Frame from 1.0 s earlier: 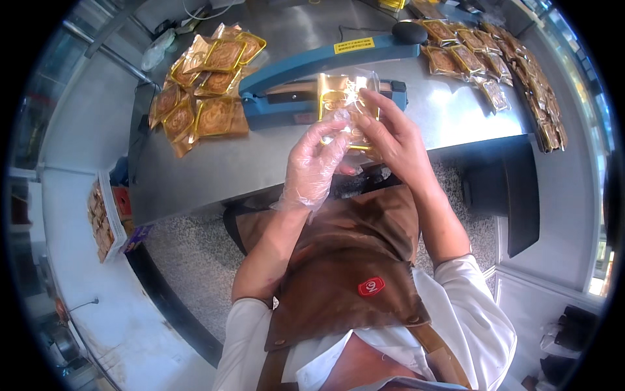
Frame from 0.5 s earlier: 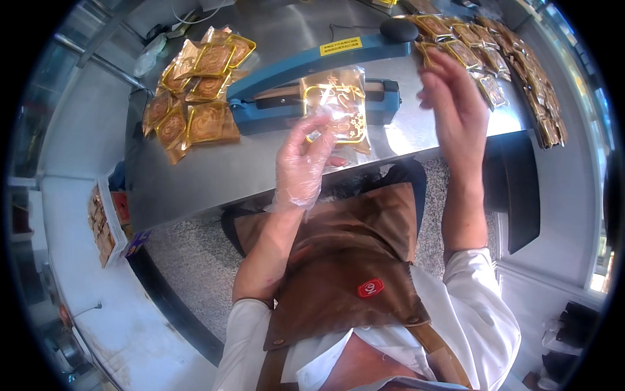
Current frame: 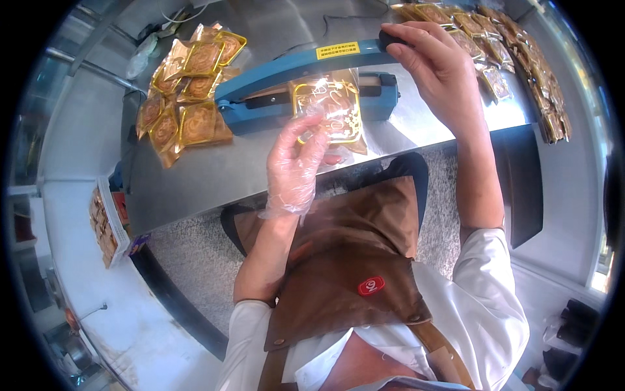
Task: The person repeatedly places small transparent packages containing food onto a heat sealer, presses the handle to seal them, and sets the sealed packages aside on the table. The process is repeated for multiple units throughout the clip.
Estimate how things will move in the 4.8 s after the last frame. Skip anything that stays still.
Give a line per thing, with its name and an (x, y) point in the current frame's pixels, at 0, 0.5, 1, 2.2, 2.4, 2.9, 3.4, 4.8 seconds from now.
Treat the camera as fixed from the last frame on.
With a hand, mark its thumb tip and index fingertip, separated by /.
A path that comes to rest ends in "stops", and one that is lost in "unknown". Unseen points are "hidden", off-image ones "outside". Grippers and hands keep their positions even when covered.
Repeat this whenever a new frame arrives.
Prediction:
mooncake in clear and gold wrapper: (327, 110) (329, 115) (328, 112) (322, 111) (340, 130) (447, 106) (454, 83) (454, 83)
mooncake in clear and gold wrapper: (200, 124) (200, 124) (200, 124) (200, 124) (200, 124) (200, 124) (200, 124) (271, 189)
blue heat sealer handle with black knob: (311, 60) (310, 70) (314, 75) (307, 55) (302, 51) stops
left hand: (325, 137)/(320, 117) (326, 140)/(321, 120) (324, 147)/(319, 125) (305, 134)/(300, 118) (321, 156)/(315, 136) (403, 173)/(391, 132) (205, 142)/(193, 125) (259, 177)/(249, 180)
right hand: (394, 50)/(387, 30) (394, 66)/(390, 48) (396, 75)/(391, 58) (386, 52)/(386, 23) (400, 110)/(407, 75) (460, 110)/(453, 113) (458, 118)/(455, 111) (274, 198)/(269, 199)

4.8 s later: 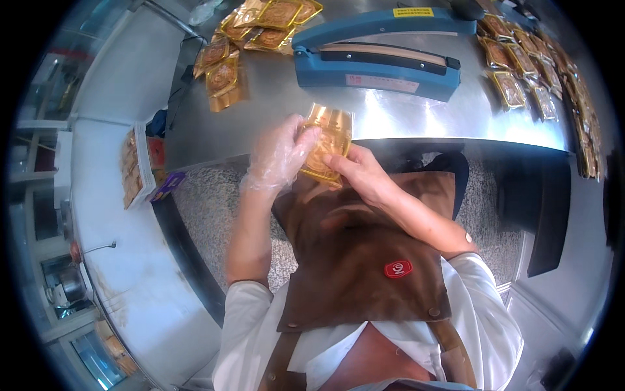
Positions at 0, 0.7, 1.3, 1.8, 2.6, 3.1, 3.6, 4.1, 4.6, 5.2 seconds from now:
mooncake in clear and gold wrapper: (325, 147) (387, 145) (403, 114) (414, 80) (403, 75) (402, 78) (401, 84) (401, 85) (383, 80) (432, 117)
blue heat sealer handle with black knob: (385, 21) (385, 21) (385, 21) (385, 21) (385, 21) (386, 32) (383, 43) (388, 47) (385, 38) (370, 20)
left hand: (317, 131)/(305, 134) (380, 139)/(375, 119) (393, 122)/(397, 100) (406, 95)/(412, 80) (399, 94)/(402, 83) (400, 98)/(401, 85) (396, 102)/(398, 88) (395, 109)/(396, 91) (378, 93)/(379, 80) (416, 139)/(421, 125)
right hand: (327, 156)/(319, 158) (401, 146)/(391, 136) (427, 128)/(430, 98) (433, 88)/(428, 70) (507, 61)/(507, 37) (472, 44)/(466, 26) (465, 58)/(455, 43) (466, 62)/(457, 48) (462, 58)/(456, 45) (469, 123)/(468, 109)

